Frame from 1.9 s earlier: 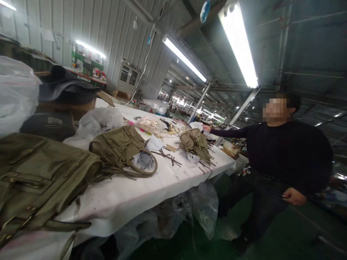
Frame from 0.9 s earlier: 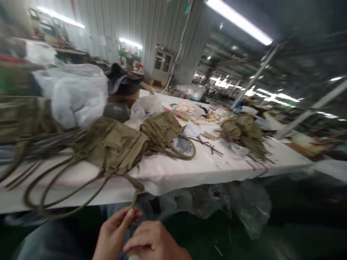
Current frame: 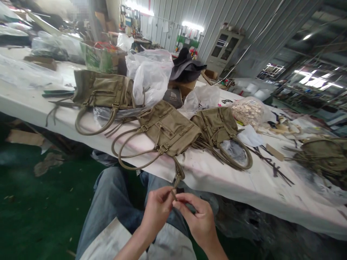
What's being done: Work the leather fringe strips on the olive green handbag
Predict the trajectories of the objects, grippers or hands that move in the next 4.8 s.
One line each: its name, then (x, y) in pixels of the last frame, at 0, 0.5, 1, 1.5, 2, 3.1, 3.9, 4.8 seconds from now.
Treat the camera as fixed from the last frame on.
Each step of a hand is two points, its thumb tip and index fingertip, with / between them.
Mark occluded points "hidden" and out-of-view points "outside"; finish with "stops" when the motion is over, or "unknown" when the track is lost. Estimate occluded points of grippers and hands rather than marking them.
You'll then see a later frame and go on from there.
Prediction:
olive leather fringe strips: (175, 188) (176, 182) (176, 180) (176, 181) (176, 180) (175, 183) stops
left hand: (175, 192)/(173, 203) (171, 194)/(175, 188) (170, 188)/(174, 194) (172, 190)/(177, 193) (175, 189)/(178, 198) (171, 191)/(172, 194) (172, 190)/(175, 192) (174, 191)/(175, 195)
right hand: (177, 203)/(176, 199) (181, 189)/(175, 184) (178, 190)/(174, 183) (175, 188)/(173, 197) (176, 186)/(173, 187) (174, 186)/(172, 191) (174, 187)/(172, 185) (173, 189)/(171, 188)

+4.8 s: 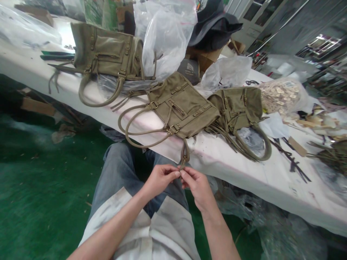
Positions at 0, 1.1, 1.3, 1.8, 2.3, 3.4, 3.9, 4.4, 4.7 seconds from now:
left hand: (181, 172)/(182, 176) (175, 170)/(178, 173) (172, 169)/(174, 172) (172, 165)/(170, 170) (177, 172)/(181, 177) (181, 173)/(176, 182) (181, 176)/(174, 185) (178, 183)/(174, 184) (177, 189)/(176, 188)
right hand: (180, 170)/(177, 168) (179, 170)/(176, 168) (179, 169)/(177, 172) (177, 171)/(175, 175) (179, 171)/(177, 174) (178, 167)/(179, 163) (185, 159)/(180, 158) (177, 176)/(176, 162) (182, 166)/(178, 160)

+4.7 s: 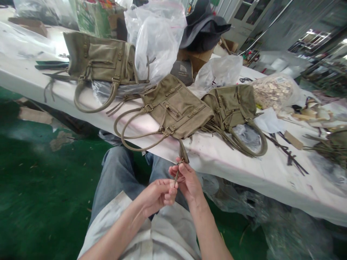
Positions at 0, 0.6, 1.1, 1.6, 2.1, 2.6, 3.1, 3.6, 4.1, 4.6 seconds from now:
olive leather fringe strips: (178, 170) (180, 167) (185, 166) (180, 171) (185, 171) (182, 172) (182, 173) (185, 169) (184, 170) (186, 161)
left hand: (176, 191)/(175, 189) (174, 189)/(174, 188) (179, 192)/(178, 191) (176, 196)/(175, 194) (179, 190)/(178, 195) (178, 189)/(176, 193) (179, 191)/(177, 198) (179, 188)/(177, 196) (174, 171)/(188, 182) (192, 158)/(182, 164)
right hand: (180, 166)/(176, 161) (188, 158)/(180, 157) (194, 157)/(183, 157) (184, 164)/(180, 160) (190, 156)/(186, 158) (185, 165)/(182, 159) (185, 160)/(179, 161) (191, 156)/(186, 158) (189, 157)/(183, 160) (187, 159)/(181, 158)

